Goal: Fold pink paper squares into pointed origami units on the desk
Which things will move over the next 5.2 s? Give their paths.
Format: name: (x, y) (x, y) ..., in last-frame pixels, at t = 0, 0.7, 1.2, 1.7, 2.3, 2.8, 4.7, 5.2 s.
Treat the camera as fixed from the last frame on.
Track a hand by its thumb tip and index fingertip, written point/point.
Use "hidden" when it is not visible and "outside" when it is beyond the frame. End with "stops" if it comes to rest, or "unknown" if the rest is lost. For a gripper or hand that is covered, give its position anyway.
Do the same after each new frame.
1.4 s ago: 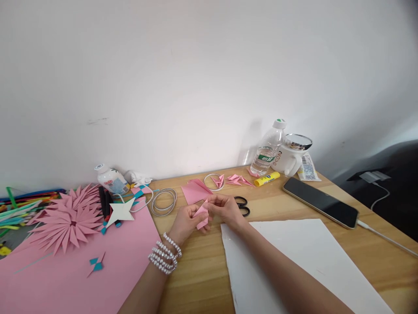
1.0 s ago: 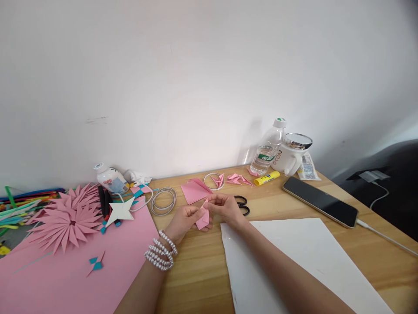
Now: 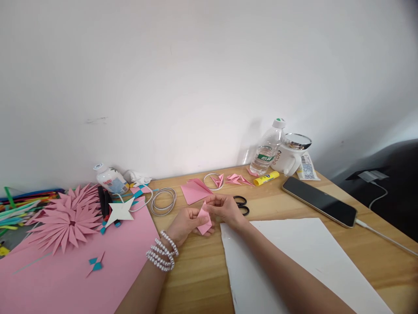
small folded pink origami paper: (204, 219) (205, 222) (201, 211) (200, 214) (197, 211) (215, 229) (211, 223) (211, 222)
left hand: (211, 217)/(212, 222) (215, 223)/(213, 226) (208, 210)/(202, 207) (201, 206)/(197, 209) (202, 207)/(196, 210) (219, 217)/(218, 226) (214, 213)/(218, 221) (214, 213)/(217, 220)
right hand: (204, 210)/(206, 204) (204, 204)/(206, 203) (202, 205)/(206, 212) (200, 206)/(200, 211) (199, 207)/(201, 211) (220, 183)/(215, 196) (352, 200)/(363, 196) (342, 207)/(340, 204)

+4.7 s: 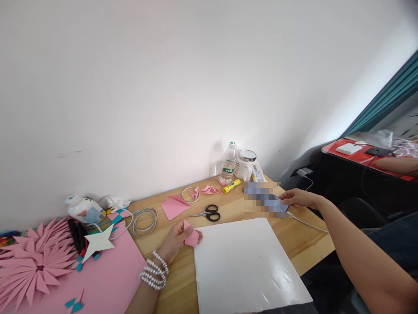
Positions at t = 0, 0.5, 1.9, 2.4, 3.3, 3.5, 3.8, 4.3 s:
small folded pink origami paper: (191, 235) (192, 235) (179, 223) (179, 224) (182, 217) (180, 222) stops
left hand: (194, 227)/(197, 233) (193, 226)/(196, 232) (177, 217)/(177, 223) (173, 217)/(176, 220) (181, 219)/(181, 222) (181, 220)/(176, 217) (180, 221)/(178, 219) (180, 223)/(179, 219)
right hand: (286, 197)/(291, 194) (282, 203)/(281, 201) (181, 221)/(183, 225) (182, 221)/(187, 227) (186, 216)/(188, 214) (185, 218)/(185, 217) (183, 220)/(184, 219) (183, 222)/(182, 218)

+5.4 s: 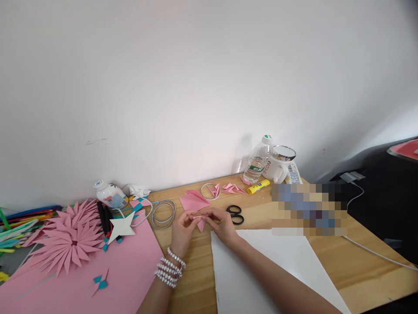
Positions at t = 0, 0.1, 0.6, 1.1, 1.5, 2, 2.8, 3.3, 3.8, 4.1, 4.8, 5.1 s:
small folded pink origami paper: (201, 222) (200, 222) (201, 224) (201, 224) (201, 225) (198, 218) (199, 211) (199, 211) (200, 212) (201, 213) stops
right hand: (203, 217)/(199, 216) (202, 217)/(199, 217) (202, 220)/(198, 220) (202, 219)/(202, 220) (202, 220)/(199, 218) (202, 220)/(200, 217) (205, 218)/(205, 215) (204, 219)/(204, 216) (204, 217)/(206, 215) (204, 220)/(206, 210) (203, 222)/(203, 217) (202, 220)/(201, 220)

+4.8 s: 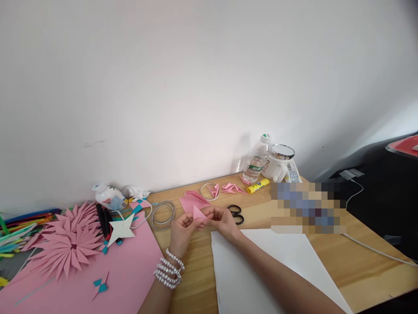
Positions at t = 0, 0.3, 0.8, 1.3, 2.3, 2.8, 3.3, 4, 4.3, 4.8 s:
small folded pink origami paper: (199, 215) (198, 215) (197, 217) (193, 219) (194, 222) (194, 223) (193, 224) (197, 221) (198, 223) (198, 219)
left hand: (202, 219)/(200, 219) (202, 219)/(200, 220) (201, 218)/(199, 220) (198, 219)/(197, 219) (194, 221)/(194, 220) (195, 222)/(193, 221) (195, 222)/(193, 222) (199, 219)/(200, 218) (200, 221)/(199, 218) (204, 223)/(201, 215)
right hand: (203, 223)/(203, 218) (202, 221)/(201, 221) (203, 221)/(203, 220) (203, 222)/(201, 222) (202, 224)/(201, 224) (202, 224)/(200, 215) (199, 228)/(195, 221) (203, 220)/(202, 223) stops

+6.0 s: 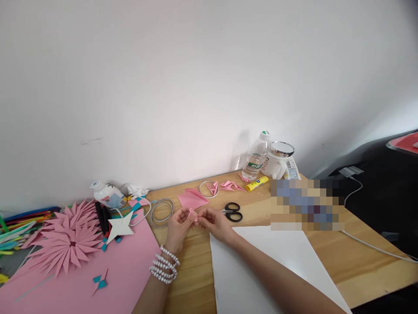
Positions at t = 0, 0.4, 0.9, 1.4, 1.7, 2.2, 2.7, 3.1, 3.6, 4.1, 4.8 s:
small folded pink origami paper: (194, 216) (195, 214) (197, 212) (200, 215) (200, 215) (200, 216) (201, 213) (202, 214) (201, 212) (205, 208) (204, 207)
left hand: (196, 213)/(194, 212) (197, 215)/(195, 213) (200, 217)/(197, 216) (196, 213)/(201, 217) (198, 216)/(201, 219) (200, 216)/(201, 226) (200, 217)/(202, 223) (203, 219)/(203, 225) (200, 216)/(203, 223) (203, 216)/(203, 219) (203, 219)/(204, 217)
right hand: (199, 219)/(199, 221) (200, 217)/(199, 216) (202, 214)/(200, 212) (202, 215)/(202, 212) (202, 216)/(202, 215) (202, 216)/(202, 213) (202, 215)/(202, 214) (202, 214)/(202, 213) (202, 214)/(203, 209) stops

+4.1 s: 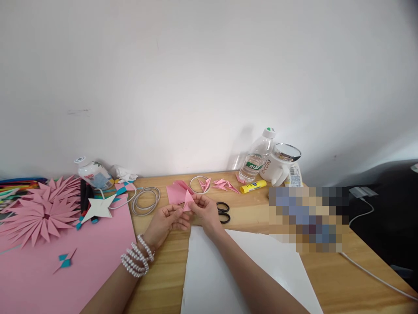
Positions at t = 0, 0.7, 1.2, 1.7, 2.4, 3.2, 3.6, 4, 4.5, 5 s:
small folded pink origami paper: (188, 202) (188, 202) (187, 199) (187, 199) (185, 201) (185, 203) (185, 202) (180, 208) (181, 214) (182, 209)
right hand: (188, 203)/(190, 201) (186, 205)/(187, 201) (184, 208)/(186, 200) (183, 207)/(187, 198) (182, 210)/(185, 200) (181, 210)/(187, 206) (185, 203)/(186, 207) (181, 207)/(183, 212) (181, 211)/(182, 216) (182, 208)/(183, 210)

